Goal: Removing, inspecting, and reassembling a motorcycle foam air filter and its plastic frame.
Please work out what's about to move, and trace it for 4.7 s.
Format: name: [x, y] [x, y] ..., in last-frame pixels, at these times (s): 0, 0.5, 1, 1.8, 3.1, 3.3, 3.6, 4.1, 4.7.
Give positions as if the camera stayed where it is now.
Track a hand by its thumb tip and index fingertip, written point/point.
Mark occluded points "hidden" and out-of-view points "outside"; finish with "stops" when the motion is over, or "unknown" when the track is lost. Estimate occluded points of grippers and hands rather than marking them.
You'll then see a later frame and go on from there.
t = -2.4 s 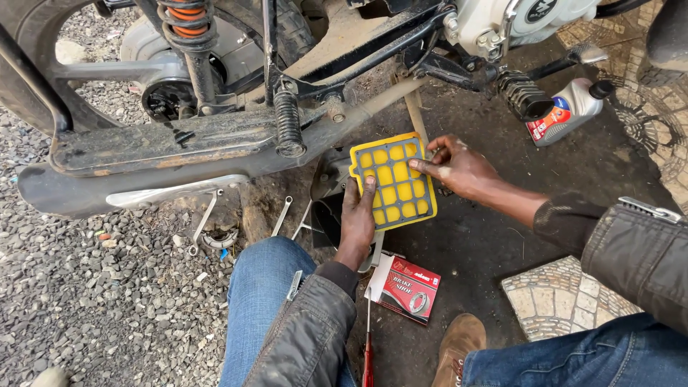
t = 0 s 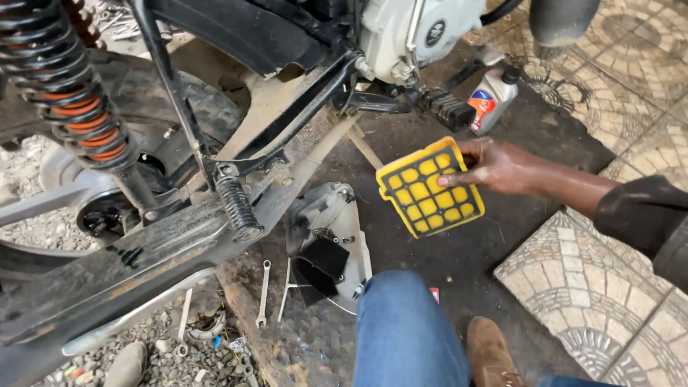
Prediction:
yellow foam air filter with grey plastic grid frame: [431, 190] [462, 198] [471, 193] [443, 207] [445, 220] [436, 218] [436, 217] [430, 205] [435, 212]
right hand: [435, 188]/[435, 175] [469, 189]/[466, 170] [480, 179]/[473, 167] [448, 190]/[446, 182] [443, 177]/[437, 176] [439, 182]/[431, 178] [433, 196]/[431, 190] [439, 202]/[438, 196] [435, 195]/[438, 194]

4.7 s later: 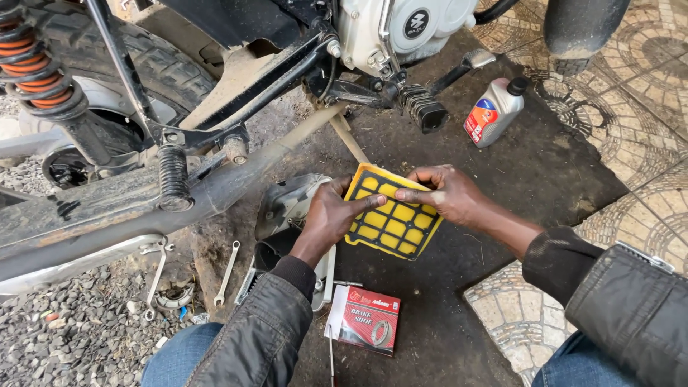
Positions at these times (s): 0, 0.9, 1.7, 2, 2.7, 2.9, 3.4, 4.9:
yellow foam air filter with grey plastic grid frame: [392, 213] [372, 188] [382, 161] [379, 158] [370, 149] [368, 158] [365, 165] [363, 170]
left hand: [390, 198]/[377, 192] [370, 173]/[358, 177] [378, 192]/[374, 189] [377, 188]/[372, 185] [383, 185]/[379, 189] [399, 200]/[396, 209] [404, 206]/[399, 214] [375, 208]/[371, 200]
right hand: [396, 195]/[402, 195] [395, 201]/[397, 189] [396, 175]/[396, 175] [386, 200]/[392, 193] [396, 184]/[397, 183] [395, 188]/[397, 188] [394, 193]/[396, 194] [395, 133]/[401, 164]

